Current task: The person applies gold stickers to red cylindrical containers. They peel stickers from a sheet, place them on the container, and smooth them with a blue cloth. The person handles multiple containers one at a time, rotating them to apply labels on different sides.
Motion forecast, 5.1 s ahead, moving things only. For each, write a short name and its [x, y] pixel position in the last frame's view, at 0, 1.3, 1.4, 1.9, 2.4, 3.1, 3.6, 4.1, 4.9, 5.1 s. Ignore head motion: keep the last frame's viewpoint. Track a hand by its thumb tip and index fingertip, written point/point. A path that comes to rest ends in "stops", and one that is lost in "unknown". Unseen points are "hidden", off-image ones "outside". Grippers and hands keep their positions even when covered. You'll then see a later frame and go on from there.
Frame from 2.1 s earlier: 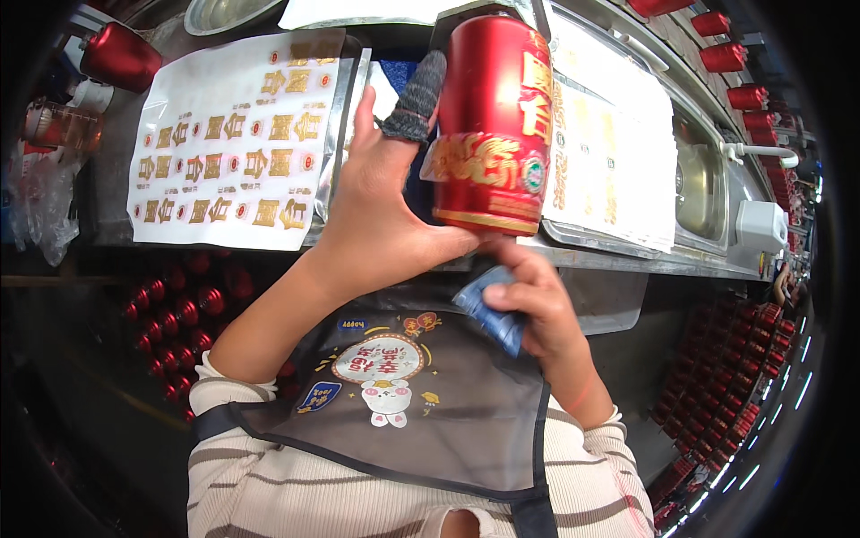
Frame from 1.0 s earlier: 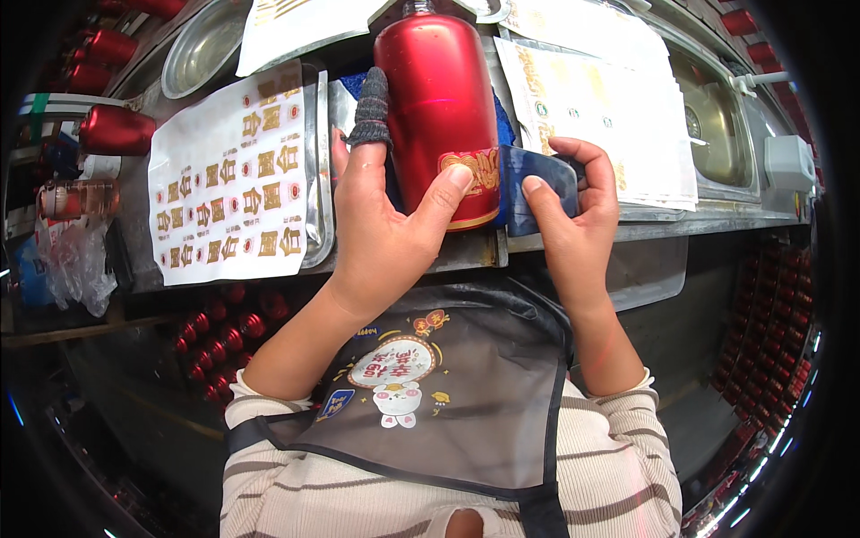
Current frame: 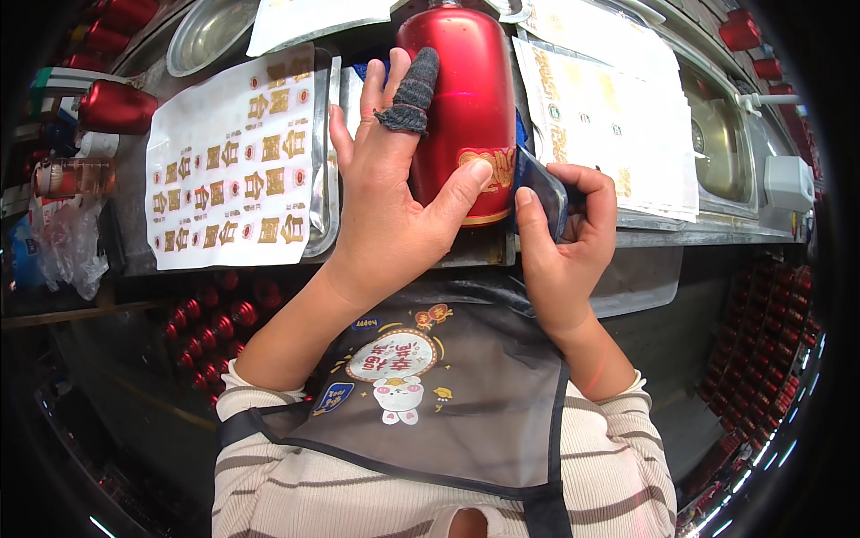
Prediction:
dark blue scraper: [542, 192] [525, 218] [528, 195] [502, 242] [500, 241] [528, 241] [524, 239] [525, 238] [566, 199] [524, 192]
left hand: [475, 171]/[432, 68] [466, 234]/[456, 114] [481, 222]/[481, 113] [469, 223]/[403, 104] [486, 224]/[458, 126] [466, 163]/[416, 95] [474, 169]/[417, 105] [484, 222]/[417, 96] [472, 215]/[409, 109] [472, 217]/[417, 118]
right hand: [524, 193]/[549, 170] [525, 187]/[543, 164] [527, 181]/[540, 155] [511, 216]/[517, 189] [523, 210]/[532, 186] [494, 166]/[518, 155] [491, 157]/[518, 154] [507, 163]/[520, 149] [554, 175]/[577, 160] [521, 175]/[546, 154]

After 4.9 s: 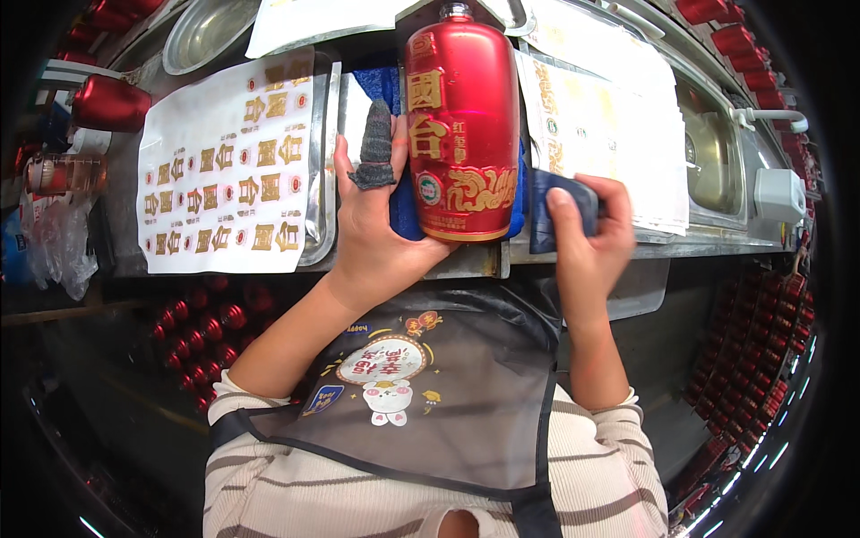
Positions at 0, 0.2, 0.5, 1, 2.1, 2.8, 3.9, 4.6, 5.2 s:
red bottle with gold labels: [461, 125] [459, 122] [460, 122] [460, 124] [465, 124] [461, 122] [458, 124] [432, 170] [213, 505]
dark blue scraper: [559, 211] [519, 205] [550, 190] [525, 213] [513, 198] [519, 216] [565, 189] hidden hidden
left hand: [466, 224]/[407, 116] [466, 226]/[414, 125] [468, 227]/[426, 128] [440, 222]/[457, 173] [468, 215]/[458, 111] [452, 223]/[404, 107] [344, 45]/[362, 59] [331, 44]/[333, 35] [199, 532]/[195, 529]
right hand: [549, 187]/[571, 173] [516, 188]/[542, 168] [543, 182]/[564, 169] [515, 220]/[528, 203] [510, 223]/[510, 198] [517, 202]/[539, 185] [587, 165]/[585, 151] [461, 263]/[495, 113] [258, 342]/[167, 358]

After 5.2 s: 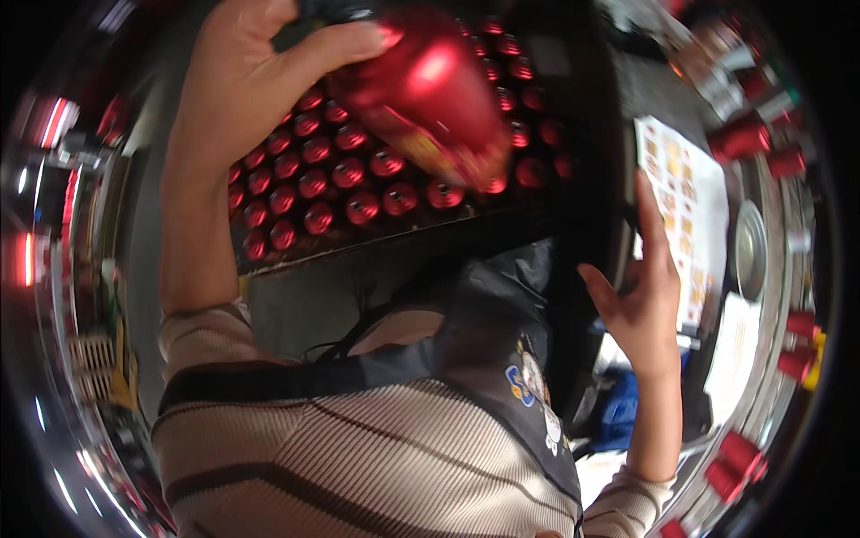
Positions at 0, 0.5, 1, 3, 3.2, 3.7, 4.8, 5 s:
red bottle with gold labels: [419, 94] [201, 220] [238, 233] hidden hidden hidden hidden hidden
dark blue scraper: hidden hidden hidden hidden hidden hidden [643, 492] [694, 483]
plain red bottle: [739, 139] [739, 139] [739, 139] [664, 406] [639, 429] stops
left hand: [367, 30]/[361, 19] [178, 204]/[170, 210] [222, 227]/[220, 232] [740, 399]/[712, 404] [674, 455]/[679, 419] [666, 455]/[679, 405] [789, 399]/[791, 376] unknown
right hand: [602, 275]/[640, 185] [575, 339]/[576, 324] [595, 366]/[607, 363] [600, 421]/[660, 418] [581, 419]/[625, 458] [593, 418]/[634, 455] [674, 480]/[684, 485] [724, 473]/[724, 498]

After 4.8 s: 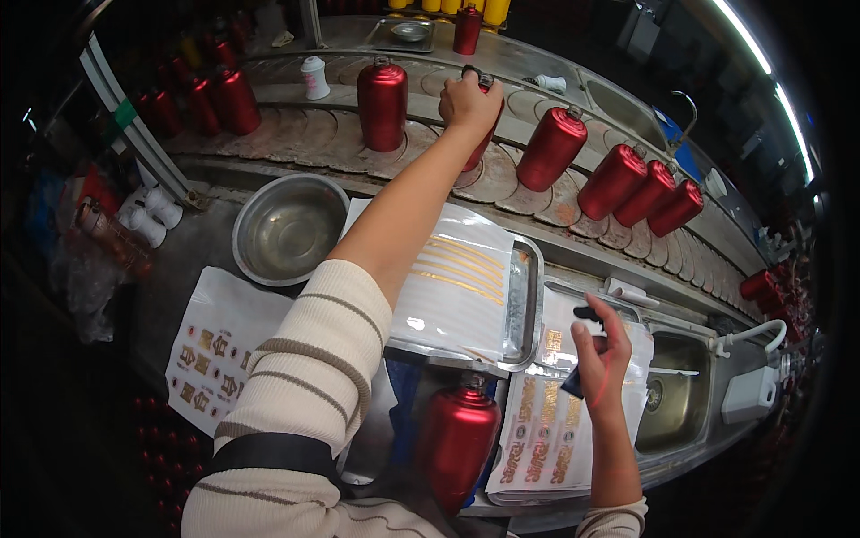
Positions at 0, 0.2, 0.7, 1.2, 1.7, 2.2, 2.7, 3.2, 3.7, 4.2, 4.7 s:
dark blue scraper: [575, 382] [595, 254] [629, 199] [668, 232] [617, 234] [488, 240] [237, 261] [213, 225] [363, 289] [629, 378] [608, 483]
plain red bottle: [551, 148] [551, 148] [608, 175] [645, 207] [689, 251] [629, 370] [144, 266] [187, 226] [193, 197] [198, 223] [198, 223]
plain red bottle: [204, 105] [204, 105] [204, 105] [204, 105] [327, 107] [315, 115] [142, 272] [149, 276] stops
plain red bottle: [478, 126] [505, 130] [601, 171] stops
plain red bottle: [383, 105] [383, 105] [457, 119] [588, 236] stops
left hand: [500, 84]/[473, 85] [513, 80]/[472, 57] [494, 82]/[473, 83] [451, 58]/[416, 50] [351, 60]/[331, 72] [349, 57]/[338, 73] [144, 211]/[145, 214] [133, 237]/[136, 238] [152, 267]/[141, 249] [364, 217]/[338, 203] [335, 198]/[321, 186]
right hand: [573, 327]/[589, 294] [589, 201]/[626, 178] [612, 158]/[644, 162] [652, 188]/[676, 196] [701, 240]/[724, 232] [689, 348]/[725, 252] [162, 245]/[214, 169] [170, 219]/[208, 169] [183, 225]/[216, 161] [617, 297]/[618, 269] [619, 433]/[623, 410]

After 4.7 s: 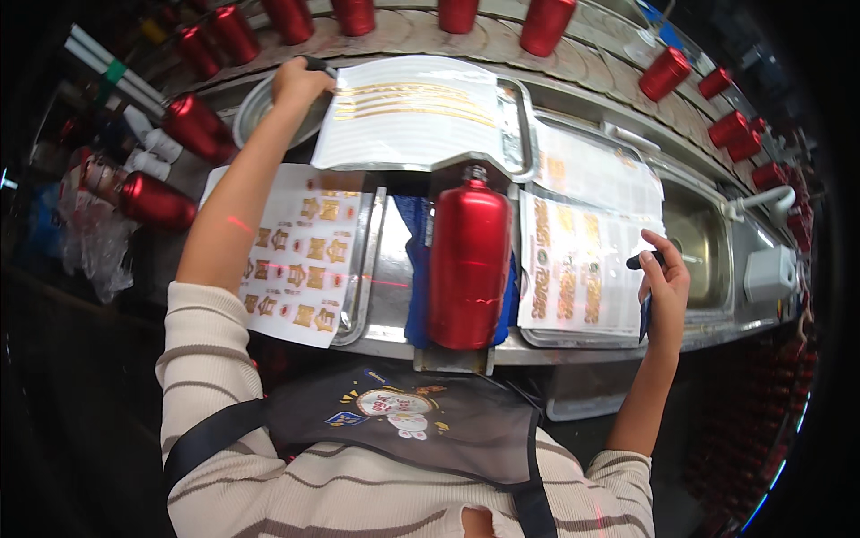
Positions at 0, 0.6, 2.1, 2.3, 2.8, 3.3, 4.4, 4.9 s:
dark blue scraper: [645, 316] [492, 109] hidden hidden hidden [573, 358] [510, 376] [509, 372]
thin gold sticker strip: [410, 87] [411, 72] hidden hidden hidden [508, 287] [471, 309] [482, 310]
left hand: [329, 82]/[315, 76] [403, 39]/[396, 26] [570, 167]/[525, 139] [579, 208]/[532, 164] [568, 233]/[542, 206] [468, 304]/[463, 284] [421, 306]/[411, 270] [453, 313]/[428, 259]
right hand: [644, 255]/[643, 234] [457, 69]/[449, 39] [556, 125]/[555, 119] [569, 144]/[557, 126] [595, 172]/[585, 152] [516, 315]/[523, 317] [494, 324]/[498, 329] [495, 323]/[499, 329]

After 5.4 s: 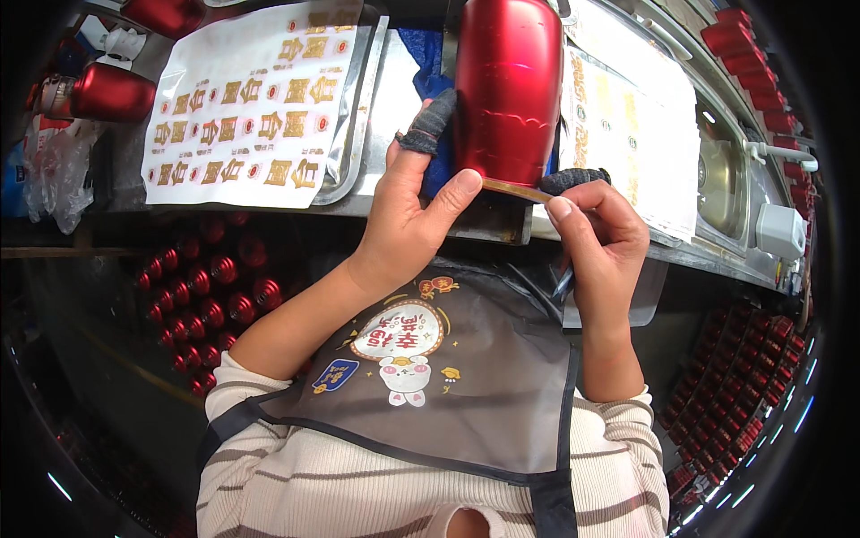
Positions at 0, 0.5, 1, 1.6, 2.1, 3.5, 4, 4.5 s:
dark blue scraper: [563, 278] [568, 274] [559, 274] [559, 267] [575, 291] [574, 272] [566, 261] [574, 264]
left hand: [475, 173]/[451, 106] [481, 175]/[459, 110] [456, 228]/[447, 195] [473, 214]/[491, 190] [461, 220]/[461, 163] [449, 216]/[457, 182] [486, 192]/[501, 127] [451, 212]/[468, 176]

